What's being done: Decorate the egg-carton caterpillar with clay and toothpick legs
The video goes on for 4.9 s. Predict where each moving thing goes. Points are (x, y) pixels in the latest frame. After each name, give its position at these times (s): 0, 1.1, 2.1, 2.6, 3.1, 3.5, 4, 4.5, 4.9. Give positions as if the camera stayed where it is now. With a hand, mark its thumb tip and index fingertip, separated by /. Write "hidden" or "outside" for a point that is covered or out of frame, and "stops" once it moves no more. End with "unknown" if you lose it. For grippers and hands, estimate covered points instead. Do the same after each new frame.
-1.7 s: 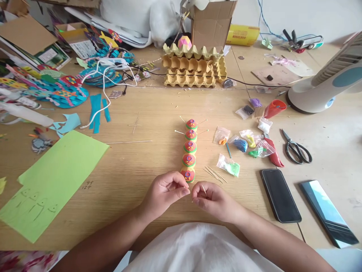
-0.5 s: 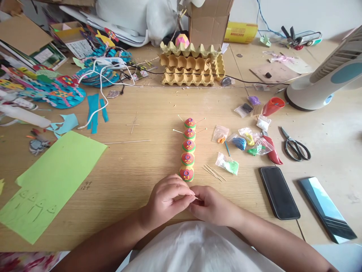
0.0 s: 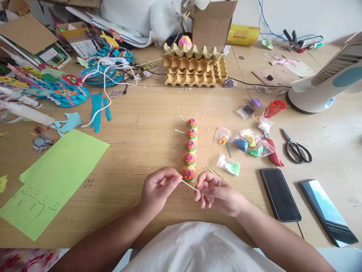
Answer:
clay-tipped toothpick: (189, 185) (191, 185) (193, 185) (198, 178) (195, 182) (195, 184) stops
left hand: (178, 177)/(179, 182) (180, 177)/(181, 182) (183, 182)/(188, 184) (178, 172)/(179, 178) (183, 180)/(185, 179) (186, 184)/(186, 184) (186, 184)/(184, 188) (185, 186)/(189, 180) (186, 186)/(189, 180)
right hand: (202, 190)/(200, 187) (196, 196)/(195, 193) (202, 185)/(205, 195) (207, 178)/(208, 190) (204, 183)/(206, 194) (203, 185)/(206, 196) (201, 187)/(205, 198) (203, 184)/(204, 196) (203, 185)/(205, 197)

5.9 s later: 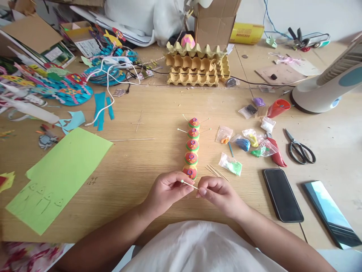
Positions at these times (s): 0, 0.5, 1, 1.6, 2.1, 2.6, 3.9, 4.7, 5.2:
clay-tipped toothpick: (190, 184) (169, 152) (177, 140) (180, 140) stops
left hand: (192, 187)/(192, 186) (170, 153)/(168, 153) (181, 138)/(177, 139) (181, 139)/(181, 140) (181, 139)/(181, 141) (182, 139)/(182, 141) (184, 143)/(184, 141) (183, 143)/(181, 140) (171, 141)/(167, 136)
right hand: (199, 190)/(199, 199) (221, 158)/(216, 151) (200, 150)/(196, 140) (196, 150)/(194, 141) (196, 150)/(194, 141) (195, 150)/(194, 142) (196, 150)/(195, 139) (197, 149)/(196, 142) (208, 144)/(207, 141)

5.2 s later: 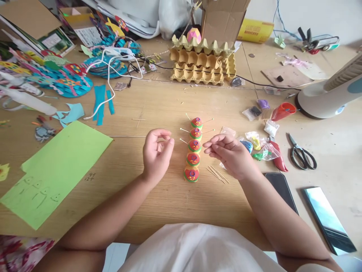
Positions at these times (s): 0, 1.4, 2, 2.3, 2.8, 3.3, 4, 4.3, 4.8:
left hand: (173, 141)/(170, 135) (197, 185)/(201, 187) (192, 180)/(195, 181) (185, 173)/(191, 172) (184, 169)/(189, 168) (180, 164)/(188, 164) (185, 169)/(189, 166) (185, 169)/(189, 167) (195, 182)/(198, 181)
right hand: (211, 145)/(211, 142) (199, 187)/(198, 192) (225, 165)/(226, 165) (228, 159)/(226, 159) (221, 162)/(223, 167) (214, 172)/(212, 177) (211, 174)/(212, 176) (212, 167)/(208, 167) (204, 182)/(198, 183)

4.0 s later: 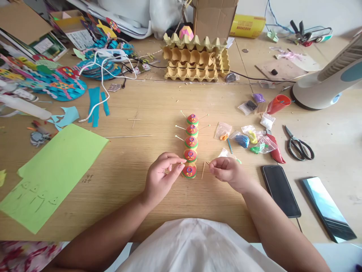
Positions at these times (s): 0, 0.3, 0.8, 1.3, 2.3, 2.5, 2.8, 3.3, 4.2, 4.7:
left hand: (182, 165)/(185, 162) (182, 165)/(186, 163) (192, 178)/(194, 176) (193, 178)/(196, 177) (194, 182)/(196, 177) (194, 182)/(197, 176) (190, 175)/(192, 172) (192, 180)/(194, 179) (188, 172)/(191, 173) (188, 172)/(192, 174)
right hand: (208, 169)/(210, 172) (208, 162)/(205, 163) (200, 177)/(195, 178) (203, 181)/(196, 176) (202, 165)/(200, 167) (203, 168)/(204, 171) (207, 170)/(206, 174) (204, 174)/(203, 178) (210, 163)/(208, 173) (208, 163)/(210, 173)

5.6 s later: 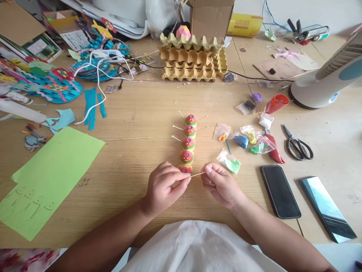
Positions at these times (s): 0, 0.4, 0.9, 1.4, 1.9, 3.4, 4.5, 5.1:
wooden toothpick: (197, 175) (198, 175) (196, 173) (195, 175) (196, 175) (197, 175) (197, 174) (209, 164)
left hand: (187, 175)/(190, 179) (188, 176)/(191, 180) (186, 173)/(188, 178) (186, 175)/(188, 179) (188, 177)/(190, 180) (188, 176)/(191, 180) (188, 176)/(190, 180) (183, 170)/(187, 169)
right hand: (206, 166)/(207, 175) (206, 167)/(206, 175) (202, 173)/(200, 171) (202, 175)/(201, 174) (204, 172)/(202, 175) (202, 175)/(201, 176) (209, 169)/(200, 168) (209, 163)/(211, 167)

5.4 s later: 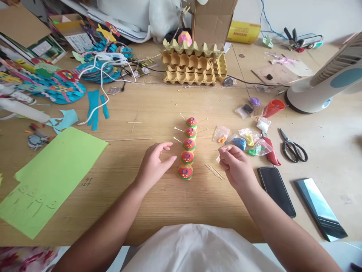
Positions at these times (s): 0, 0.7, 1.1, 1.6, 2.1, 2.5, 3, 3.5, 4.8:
wooden toothpick: (222, 152) (217, 141) (216, 141) (215, 141) (215, 141) (215, 140) (210, 143) (207, 144) (205, 142)
left hand: (173, 155)/(172, 145) (181, 132)/(180, 132) (183, 128)/(182, 129) (183, 127)/(182, 130) (183, 128)/(183, 129) (176, 136)/(176, 133) (181, 148)/(183, 140) (183, 150)/(185, 141) (184, 149)/(187, 140)
right hand: (220, 147)/(225, 152) (212, 143)/(215, 146) (211, 143)/(213, 146) (210, 144)/(212, 147) (210, 144)/(211, 147) (210, 143)/(211, 146) (206, 144)/(206, 147) stops

